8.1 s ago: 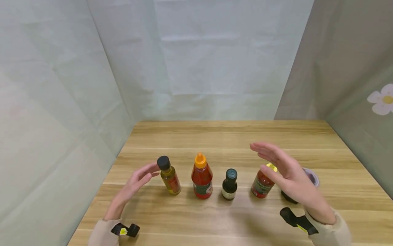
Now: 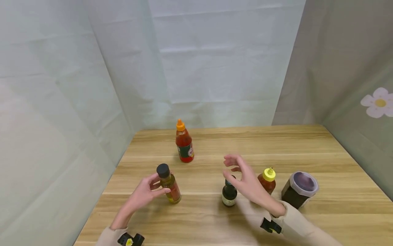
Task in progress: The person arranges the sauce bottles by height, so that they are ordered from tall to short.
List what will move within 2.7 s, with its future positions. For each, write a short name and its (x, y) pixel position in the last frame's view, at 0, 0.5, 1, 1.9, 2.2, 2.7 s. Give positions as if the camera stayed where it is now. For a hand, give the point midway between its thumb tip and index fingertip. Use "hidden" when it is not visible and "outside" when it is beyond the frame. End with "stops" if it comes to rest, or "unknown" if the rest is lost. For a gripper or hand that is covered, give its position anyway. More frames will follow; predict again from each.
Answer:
yellow oil bottle with black cap: (169, 184) (169, 184) (169, 184) (169, 181) (173, 173) (185, 163)
left hand: (164, 181) (164, 181) (164, 181) (162, 176) (166, 168) (179, 157)
right hand: (217, 166) (221, 181) (222, 185) stops

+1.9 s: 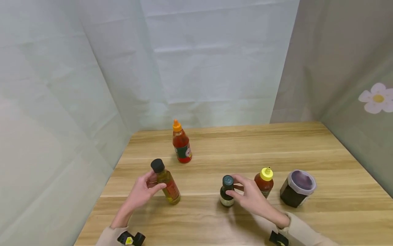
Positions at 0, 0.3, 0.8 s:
yellow oil bottle with black cap: (166, 182) (170, 175) (182, 164)
left hand: (159, 178) (163, 170) (176, 158)

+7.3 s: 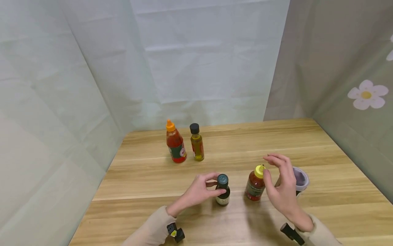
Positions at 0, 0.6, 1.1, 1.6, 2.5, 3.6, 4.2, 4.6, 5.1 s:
small red sauce bottle with yellow cap: (255, 184) (255, 184) (257, 184) (257, 182) (239, 159) (226, 146) (221, 144) stops
right hand: (259, 164) (255, 165) (250, 177) (251, 176) (232, 153) (218, 141) (213, 139) stops

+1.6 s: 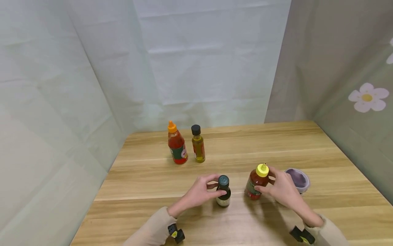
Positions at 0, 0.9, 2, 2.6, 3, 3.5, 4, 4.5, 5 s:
small red sauce bottle with yellow cap: (258, 182) (240, 160) (227, 147) (222, 145) stops
right hand: (252, 177) (233, 155) (219, 142) (214, 141) (214, 140) (216, 140) (223, 141) (229, 145) (238, 151)

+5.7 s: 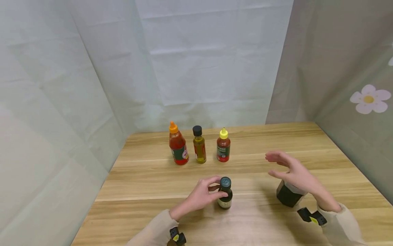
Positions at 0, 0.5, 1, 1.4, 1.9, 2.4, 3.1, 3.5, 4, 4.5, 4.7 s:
small dark bottle with teal cap: (225, 193) (225, 193) (225, 194) (225, 192) (234, 172) (242, 157) (245, 150) stops
dark jar with purple lid: (290, 191) (290, 191) (290, 191) (290, 191) (290, 191) (290, 191) (290, 191) (290, 191) (290, 191) (294, 186) (292, 183)
left hand: (222, 189) (222, 189) (222, 189) (222, 189) (231, 167) (239, 151) (242, 143) stops
right hand: (260, 164) (280, 176) (289, 183) (289, 182) (289, 182) (289, 182) (289, 182) (288, 182) (288, 182) (288, 181) (286, 177)

